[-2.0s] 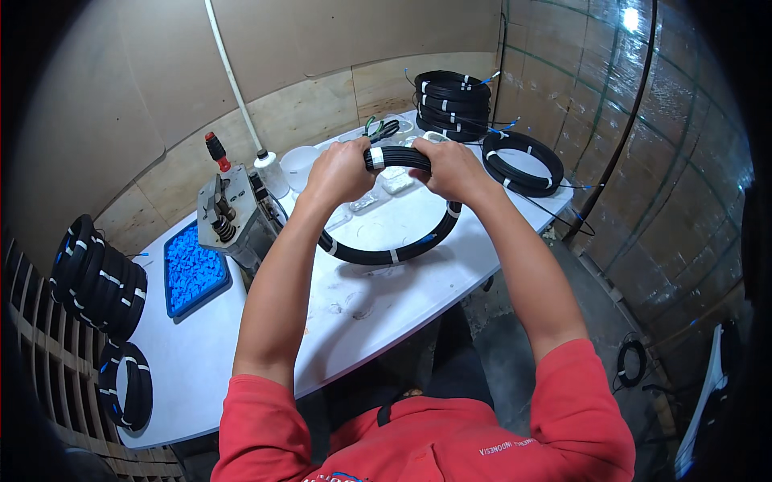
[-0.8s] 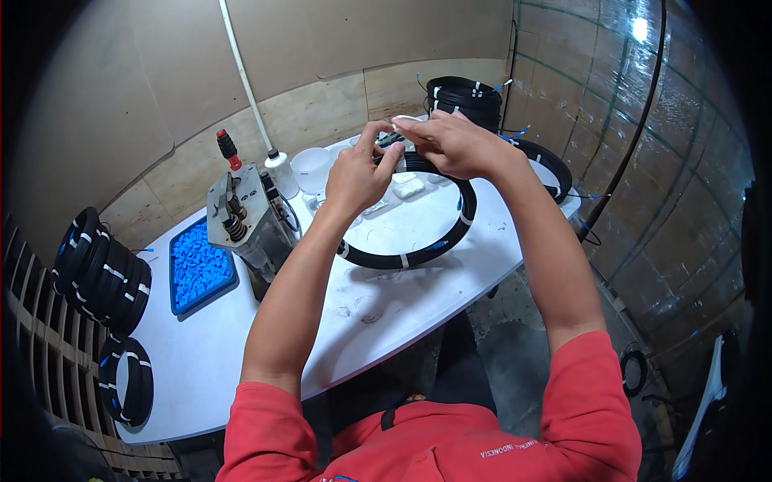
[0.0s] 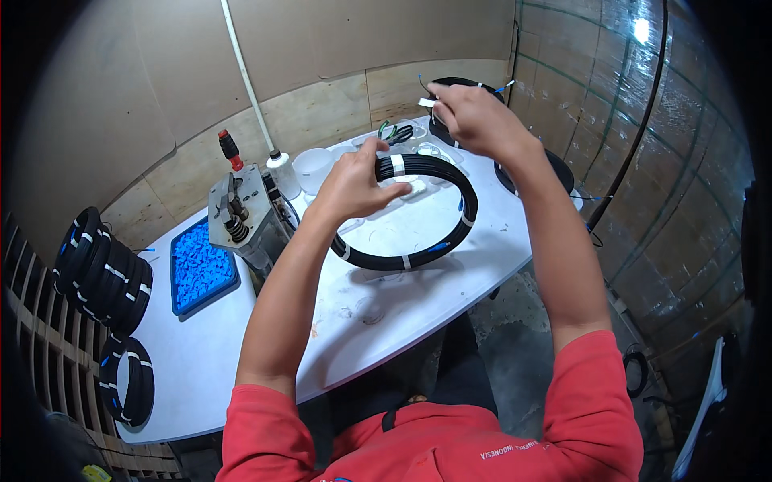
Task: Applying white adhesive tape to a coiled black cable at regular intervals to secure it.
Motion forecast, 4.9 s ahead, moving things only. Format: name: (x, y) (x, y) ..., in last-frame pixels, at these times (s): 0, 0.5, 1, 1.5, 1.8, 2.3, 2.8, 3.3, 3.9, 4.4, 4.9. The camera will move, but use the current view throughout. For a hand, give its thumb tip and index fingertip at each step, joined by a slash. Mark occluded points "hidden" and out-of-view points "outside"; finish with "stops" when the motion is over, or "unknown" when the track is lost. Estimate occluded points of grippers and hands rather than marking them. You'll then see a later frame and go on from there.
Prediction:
white adhesive tape roll: (433, 106) (427, 163) (424, 168) (425, 174) (420, 193) (397, 208) (374, 198) (400, 196) (397, 122) (417, 202) (418, 229)
left hand: (399, 171)/(378, 157) (394, 177)/(383, 145) (400, 178)/(390, 143) (399, 179)/(400, 143) (394, 174)/(397, 148) (393, 177)/(388, 155) (391, 174)/(371, 156) (405, 184)/(387, 163) (399, 175)/(380, 156) (396, 172)/(387, 157) (395, 171)/(394, 157)
right hand: (435, 108)/(432, 98) (420, 133)/(420, 140) (410, 137)/(418, 142) (418, 147)/(423, 143) (413, 163)/(414, 157) (398, 208)/(398, 191) (423, 167)/(427, 165) (392, 166)/(388, 172) (406, 161)/(396, 152) (437, 172)/(429, 197) (414, 190)/(406, 199)

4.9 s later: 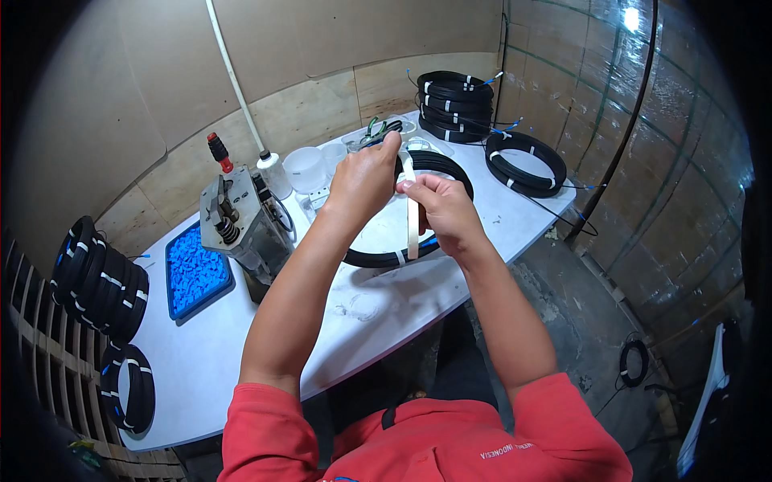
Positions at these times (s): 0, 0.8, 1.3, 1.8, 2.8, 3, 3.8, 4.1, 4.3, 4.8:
black cable coil with white tape bands: (402, 210) (389, 208) (393, 211) (384, 210) (380, 208) (386, 208) (398, 200) (386, 204) (392, 206) (390, 208)
white adhesive tape roll: (411, 223) (409, 211) (412, 243) (411, 202) (439, 135) (426, 120) (421, 143) stops
left hand: (386, 166)/(385, 152) (377, 166)/(371, 148) (385, 172)/(371, 148) (399, 180)/(380, 155) (386, 166)/(363, 155) (384, 169)/(363, 162) (382, 198)/(356, 180) (382, 161)/(362, 159) (393, 160)/(371, 157) (399, 162)/(375, 159)
right hand: (405, 184)/(398, 194) (391, 166)/(393, 185) (396, 222)/(403, 224) (403, 213)/(432, 140) (450, 130)/(448, 104) (431, 131)/(427, 125) (422, 156)/(421, 154) (437, 198)/(435, 197) (430, 195)/(435, 191) (421, 181)/(428, 176)

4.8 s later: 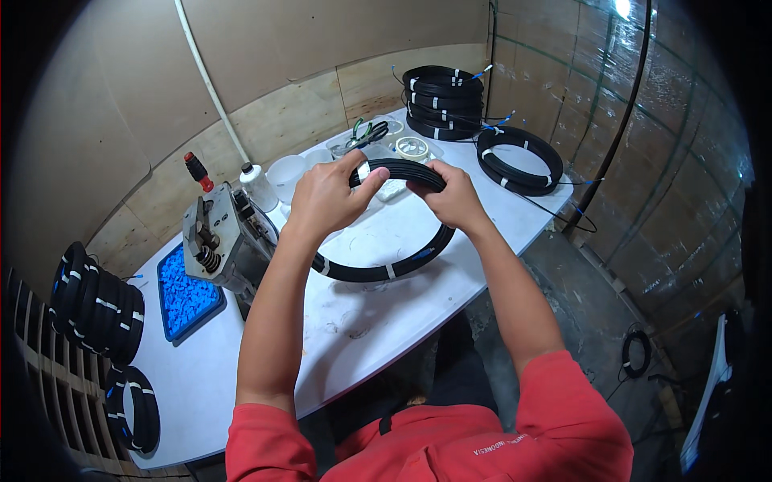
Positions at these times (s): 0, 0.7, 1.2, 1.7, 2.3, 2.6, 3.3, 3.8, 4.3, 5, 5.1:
black cable coil with white tape bands: (379, 221) (399, 210) (383, 197) (388, 207) (416, 151) (414, 152) (407, 170) (404, 172) (400, 170) (402, 213) (404, 213)
left hand: (384, 173)/(360, 169) (351, 184)/(317, 160) (316, 208)/(313, 223) (318, 205)/(313, 221) (398, 215)/(396, 211) (385, 208)/(384, 215) (336, 191)/(341, 208) (347, 197)/(345, 209) (336, 193)/(338, 214) (350, 192)/(340, 198) (352, 191)/(341, 197)
right hand: (411, 188)/(418, 183) (449, 184)/(449, 187) (456, 179)/(458, 195) (458, 191)/(461, 203) (496, 171)/(490, 195) (486, 185)/(476, 204) (473, 172)/(480, 170) (468, 185)/(473, 169) (467, 194)/(471, 177) (417, 149)/(424, 122) (415, 151)/(419, 127)

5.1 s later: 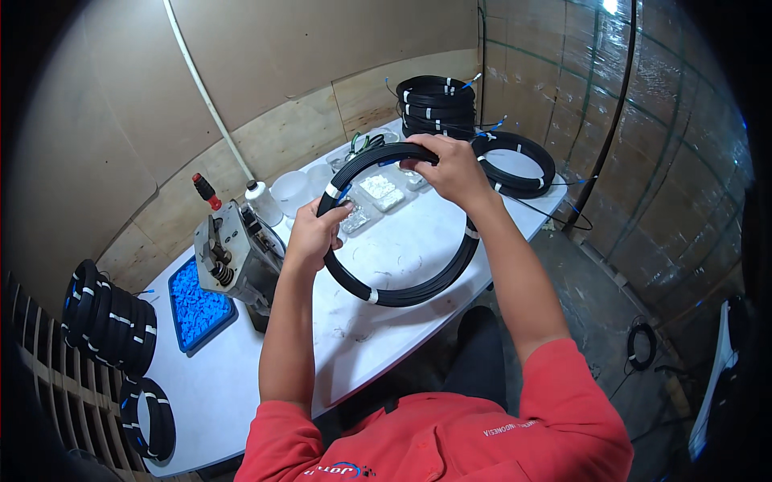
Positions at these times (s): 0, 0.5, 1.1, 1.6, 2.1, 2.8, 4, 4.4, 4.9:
black cable coil with white tape bands: (399, 224) (385, 217) (392, 196) (375, 178) (377, 201) (386, 212) (384, 219) (388, 223) (392, 172)
left hand: (350, 206)/(340, 213) (331, 196)/(318, 206) (326, 192)/(329, 190) (319, 211)/(324, 230) (314, 200)/(308, 217) (327, 206)/(318, 218) (331, 207)/(322, 214) (338, 205)/(331, 209) (332, 213)/(341, 216)
right hand: (407, 166)/(409, 143) (442, 186)/(439, 179) (465, 184)/(455, 177) (442, 198)/(435, 188) (455, 166)/(445, 173) (431, 178)/(434, 168) (433, 185)/(440, 154) (432, 191)/(436, 186) (454, 178)/(452, 189)

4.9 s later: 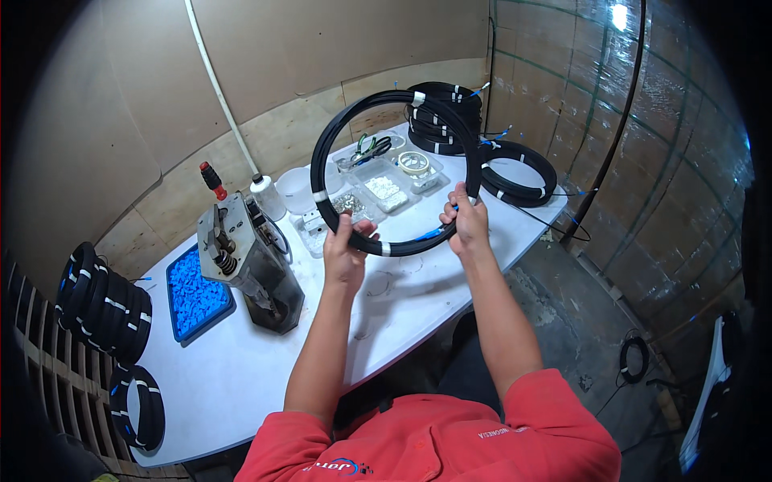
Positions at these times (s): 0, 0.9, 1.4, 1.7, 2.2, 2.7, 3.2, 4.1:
black cable coil with white tape bands: (396, 174) (387, 184) (387, 177) (401, 151) (388, 167) (390, 200) (388, 214) (385, 224)
left hand: (335, 211)/(343, 214) (322, 191)/(322, 212) (324, 179)/(322, 188) (343, 210)/(329, 197) (328, 194)/(328, 204) (319, 182)/(327, 205) (324, 187)/(320, 206) (298, 200)/(322, 212)
right hand: (456, 182)/(453, 193) (458, 177)/(455, 190) (459, 175)/(457, 193) (473, 182)/(461, 201) (471, 176)/(458, 168) (466, 188)/(451, 186) (459, 180)/(443, 177) (471, 208)/(447, 201)

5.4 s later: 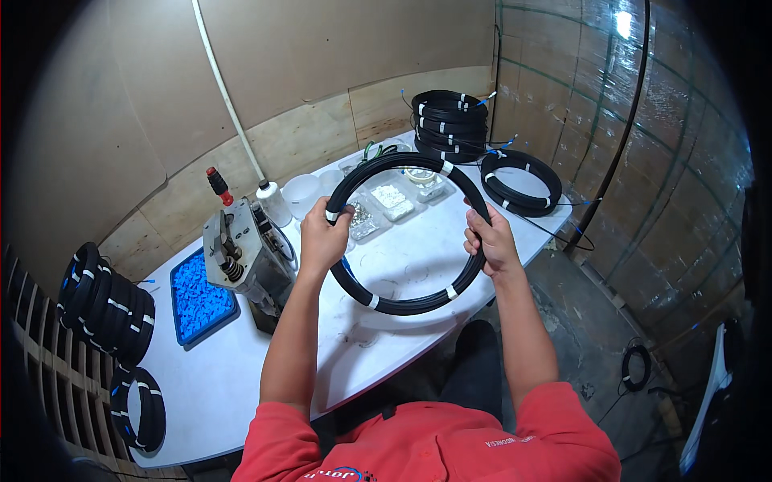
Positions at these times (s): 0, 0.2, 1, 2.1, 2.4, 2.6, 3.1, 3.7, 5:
black cable coil with white tape bands: (407, 234) (405, 233) (415, 222) (395, 240) (397, 240) (398, 239) (389, 240) (398, 207) (399, 214)
left hand: (351, 211)/(342, 208) (349, 211)/(342, 205) (358, 231)/(358, 228) (332, 223)/(333, 225) (338, 234)/(335, 230) (341, 237)/(336, 228) (331, 220)/(331, 217) (359, 250)/(357, 248) (343, 224)/(337, 225)
right hand: (468, 211)/(465, 206) (472, 209)/(467, 206) (474, 211)/(470, 208) (461, 224)/(459, 211) (458, 221)/(457, 210) (460, 219)/(458, 218) (444, 238)/(447, 228) (459, 228)/(460, 215) (456, 211)/(461, 205)

